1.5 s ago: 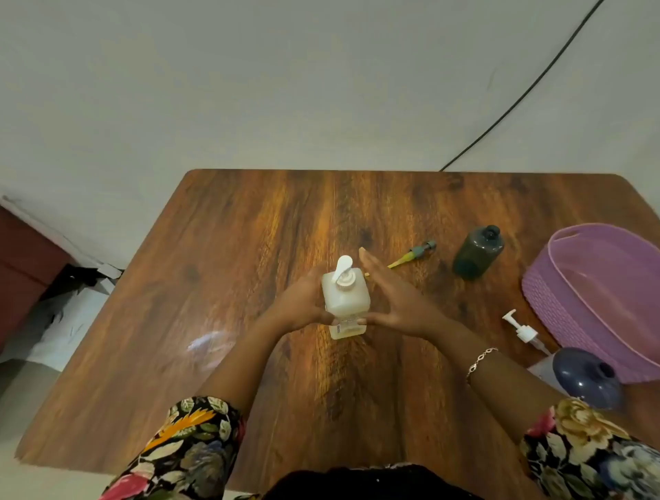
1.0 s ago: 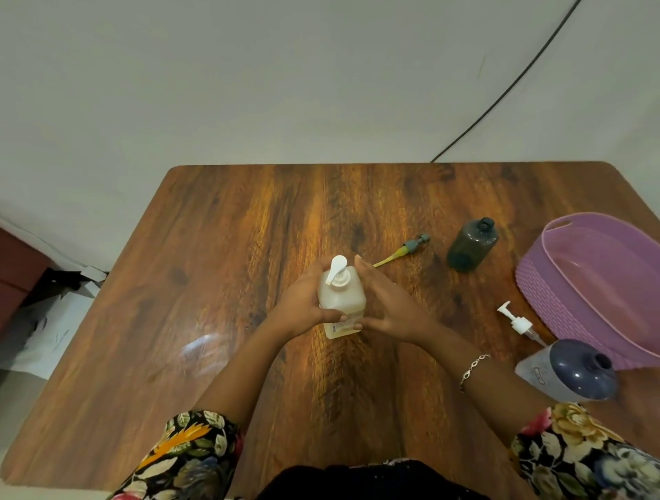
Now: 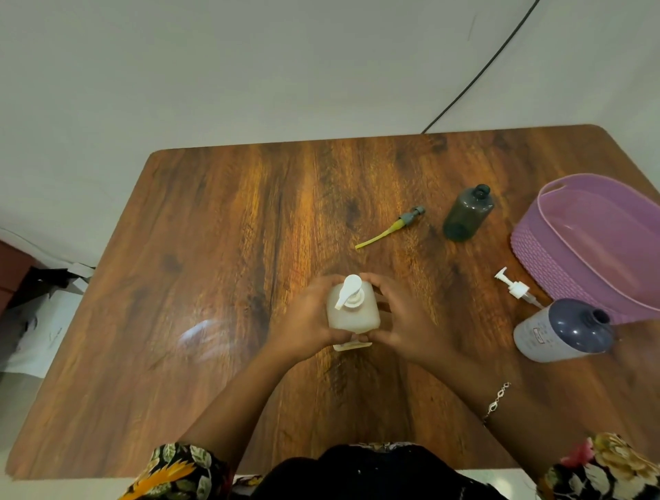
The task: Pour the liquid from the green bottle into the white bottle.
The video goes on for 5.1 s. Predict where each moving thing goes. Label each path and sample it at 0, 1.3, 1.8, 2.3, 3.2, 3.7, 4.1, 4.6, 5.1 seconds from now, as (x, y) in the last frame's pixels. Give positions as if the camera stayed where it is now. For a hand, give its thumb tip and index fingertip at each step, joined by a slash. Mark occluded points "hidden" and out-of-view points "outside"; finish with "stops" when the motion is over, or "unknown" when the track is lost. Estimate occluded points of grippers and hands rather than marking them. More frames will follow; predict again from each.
white square pump bottle: (353, 312) (343, 321) stops
dark green translucent bottle: (468, 213) (468, 213) (468, 213) (476, 208) (483, 217) (485, 244) (481, 296) (474, 349) (438, 351)
left hand: (357, 333)/(346, 278) (467, 303)/(441, 248) (517, 227)/(474, 190) (506, 207)/(459, 186) (489, 208)/(477, 208) (490, 261)/(464, 229) (483, 324)/(458, 279) (492, 383)/(478, 333) (338, 301)/(360, 292)
right hand: (351, 332)/(358, 275) (420, 323)/(434, 272) (468, 273)/(483, 230) (479, 221)/(489, 198) (465, 228)/(485, 198) (463, 252)/(495, 220) (455, 307)/(490, 265) (451, 347)/(487, 303) (421, 372)/(453, 317)

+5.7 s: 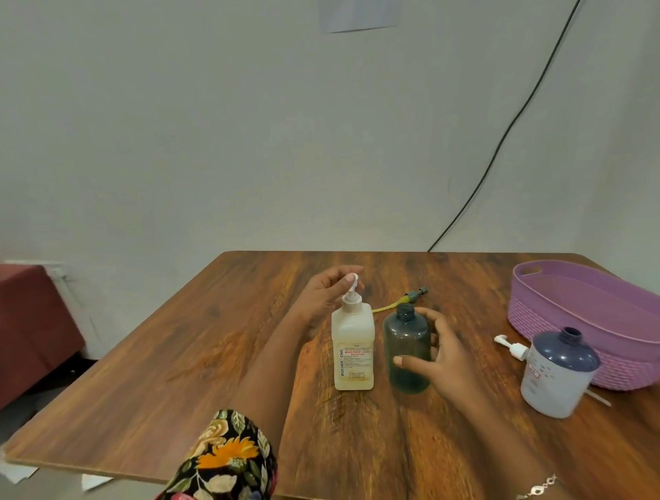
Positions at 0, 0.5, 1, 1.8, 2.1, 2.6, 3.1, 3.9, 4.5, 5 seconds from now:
dark green translucent bottle: (407, 348) (405, 334) (392, 318) (388, 310) (388, 313) (388, 314) (387, 315) (390, 314) (391, 310) (392, 309)
left hand: (355, 278)/(363, 274) (361, 279)/(358, 263) (346, 301)/(357, 262) (341, 305)/(351, 273) (340, 306)/(356, 272) (345, 300)/(358, 265) (345, 305)/(360, 266) (346, 305)/(361, 272) stops
right hand: (393, 359)/(410, 309) (384, 341)/(404, 293) (372, 328)/(389, 285) (368, 322)/(384, 281) (368, 324)/(386, 283) (369, 326)/(388, 282) (368, 326)/(387, 283) (373, 327)/(385, 283) (375, 327)/(385, 282) (375, 326)/(389, 285)

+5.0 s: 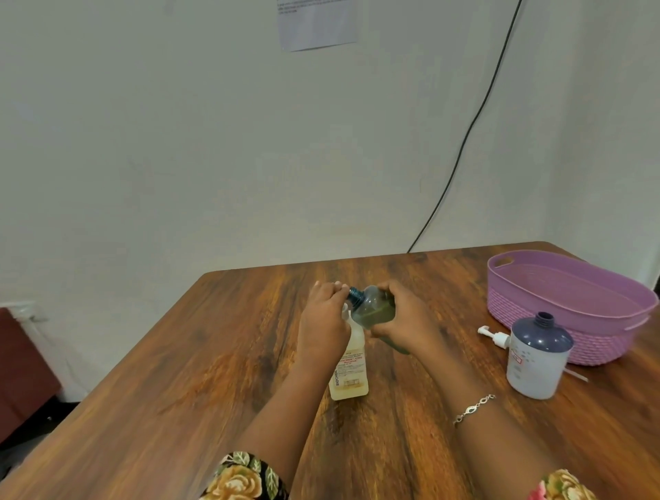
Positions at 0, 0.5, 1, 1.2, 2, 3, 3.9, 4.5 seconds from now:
left hand: (332, 310)/(342, 280) (341, 314)/(345, 267) (339, 309)/(347, 266) (339, 313)/(348, 270) (333, 308)/(342, 267) (343, 305)/(342, 262) (343, 312)/(339, 267) (346, 317)/(338, 267)
right hand: (363, 331)/(372, 290) (362, 331)/(371, 289) (363, 329)/(372, 288) (364, 332)/(371, 289) (361, 326)/(369, 284) (363, 326)/(371, 280) stops

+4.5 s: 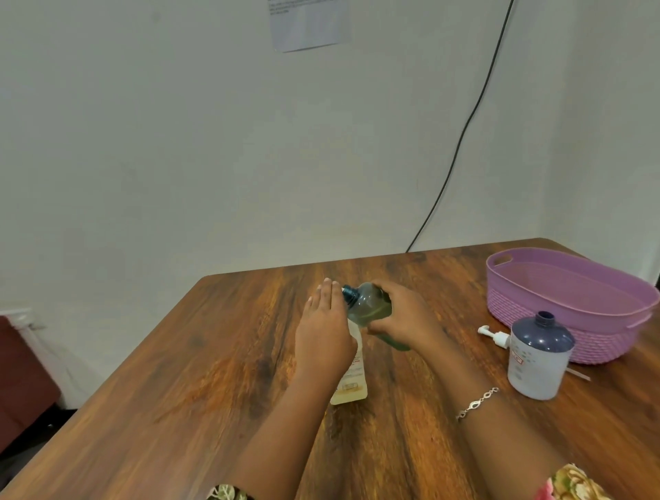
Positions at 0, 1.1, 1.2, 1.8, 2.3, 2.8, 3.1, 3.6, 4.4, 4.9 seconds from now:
left hand: (343, 321)/(334, 271) (379, 349)/(336, 277) (378, 349)/(336, 278) (372, 340)/(338, 271) (371, 349)/(337, 275) (371, 349)/(338, 275) (352, 348)/(335, 281) (363, 346)/(335, 279) (359, 332)/(335, 272) (356, 340)/(337, 287)

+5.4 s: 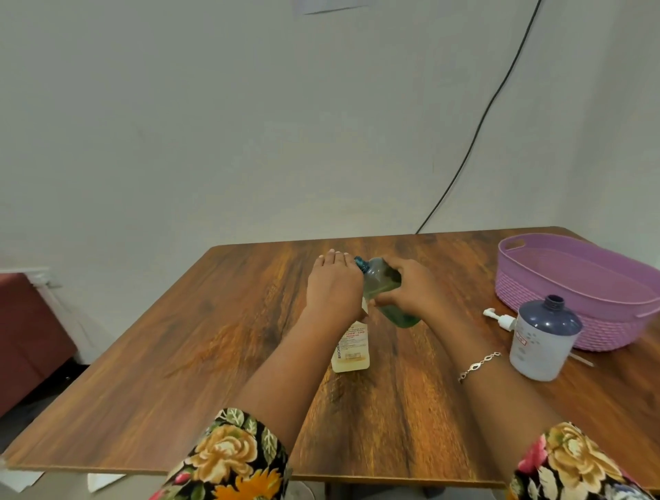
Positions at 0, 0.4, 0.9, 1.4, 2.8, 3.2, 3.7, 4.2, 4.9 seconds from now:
left hand: (367, 309)/(347, 245) (378, 308)/(348, 242) (382, 310)/(348, 242) (384, 310)/(348, 242) (374, 297)/(344, 242) (372, 295)/(348, 243) (369, 284)/(353, 249) (383, 297)/(356, 251) (386, 305)/(354, 260)

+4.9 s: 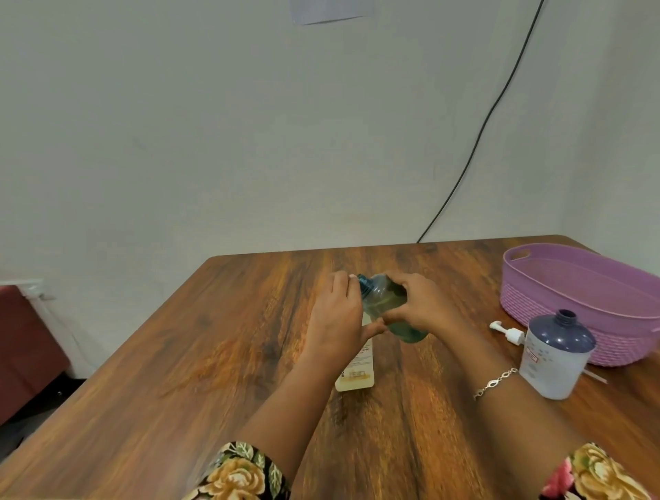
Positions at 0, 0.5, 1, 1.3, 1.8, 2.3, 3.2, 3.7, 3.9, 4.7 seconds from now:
left hand: (392, 321)/(358, 275) (392, 319)/(358, 272) (390, 320)/(360, 269) (389, 317)/(358, 271) (389, 317)/(357, 273) (393, 326)/(351, 289) (395, 321)/(351, 284) (395, 324)/(351, 293) (396, 310)/(354, 274) (395, 320)/(350, 287)

